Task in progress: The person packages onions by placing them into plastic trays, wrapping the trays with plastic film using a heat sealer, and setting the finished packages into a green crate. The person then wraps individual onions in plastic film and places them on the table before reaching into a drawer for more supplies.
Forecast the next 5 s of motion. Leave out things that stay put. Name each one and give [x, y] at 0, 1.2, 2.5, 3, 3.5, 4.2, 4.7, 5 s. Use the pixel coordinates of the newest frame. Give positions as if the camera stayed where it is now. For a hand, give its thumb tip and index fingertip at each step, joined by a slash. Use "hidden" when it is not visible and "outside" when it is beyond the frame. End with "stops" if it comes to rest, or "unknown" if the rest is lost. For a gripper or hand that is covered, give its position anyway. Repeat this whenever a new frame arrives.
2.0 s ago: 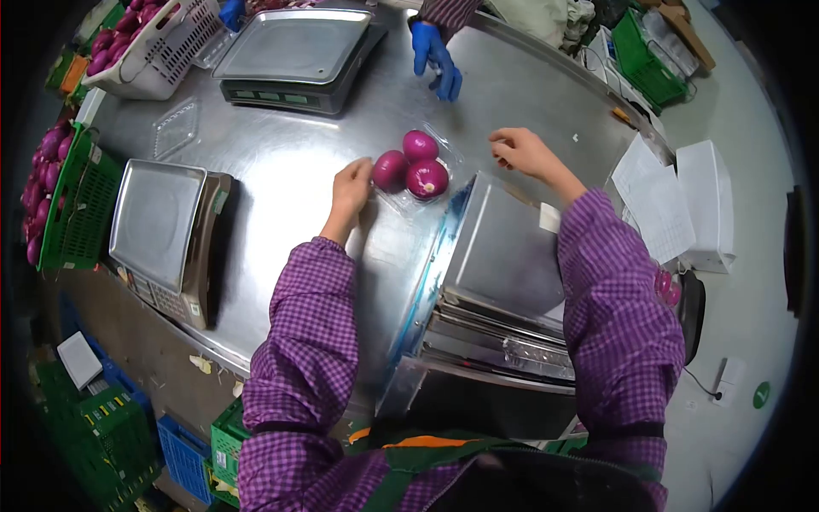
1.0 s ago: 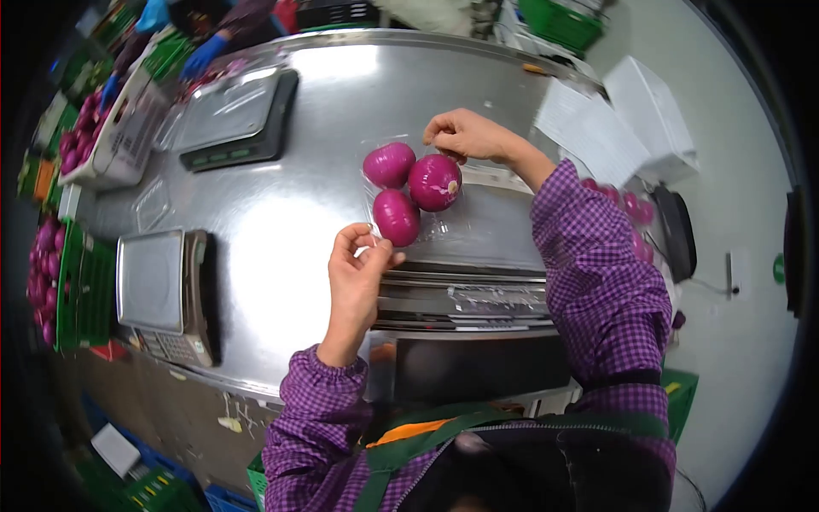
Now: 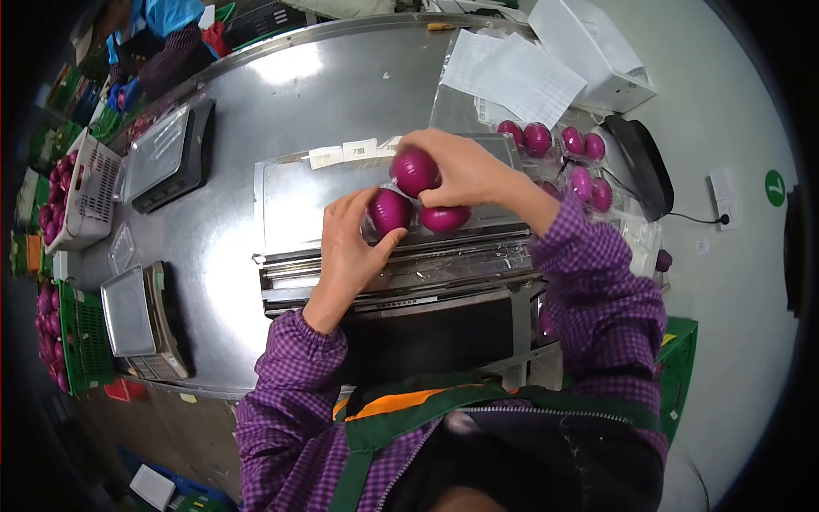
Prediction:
clear plastic tray of three red onions: [416, 198] [415, 201] [440, 195] [420, 225] [424, 334] [427, 367] [421, 383] [421, 410]
left hand: [398, 231]/[375, 188] [392, 235]/[369, 196] [244, 128]/[258, 134] [368, 189]/[386, 199] [383, 305]/[403, 323] [340, 384]/[353, 396] [400, 387]/[406, 389] [420, 396]/[427, 387]
right hand: [426, 197]/[404, 156] [456, 194]/[466, 164] [565, 98]/[552, 71] [481, 190]/[466, 196] [479, 316]/[466, 323] [515, 346]/[504, 358] [448, 384]/[442, 377] [440, 410]/[427, 398]

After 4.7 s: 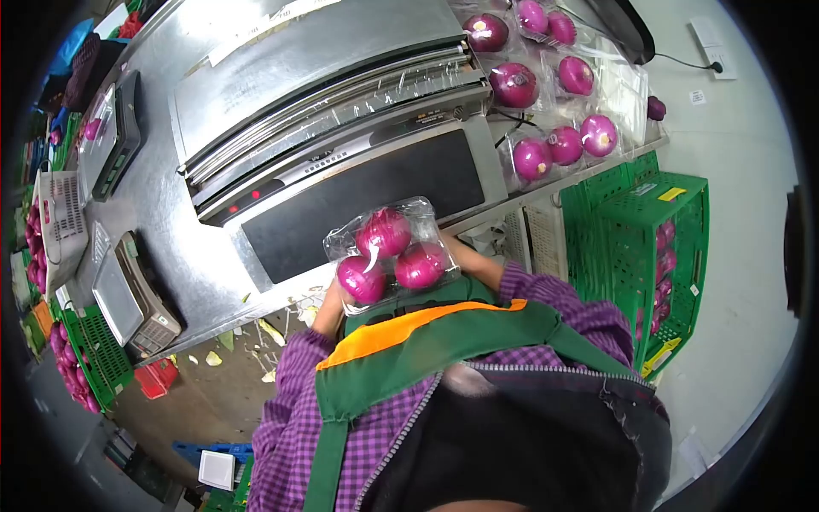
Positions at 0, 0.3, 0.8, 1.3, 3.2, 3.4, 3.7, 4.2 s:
clear plastic tray of three red onions: [389, 256] [387, 286] [426, 301] [476, 264] [634, 91] [641, 92] [661, 119] hidden
left hand: [359, 264]/[370, 265] [376, 267]/[386, 255] [424, 263]/[439, 245] [397, 234]/[425, 221] [407, 221]/[402, 206] [400, 233]/[397, 216] [419, 272]/[425, 275] [435, 293]/[437, 293]
right hand: [414, 249]/[409, 244] [405, 280]/[386, 268] [494, 224]/[468, 198] [544, 217]/[487, 224] [647, 97]/[659, 93] [657, 89]/[647, 81] [558, 204]/[546, 204] [454, 212]/[444, 209]

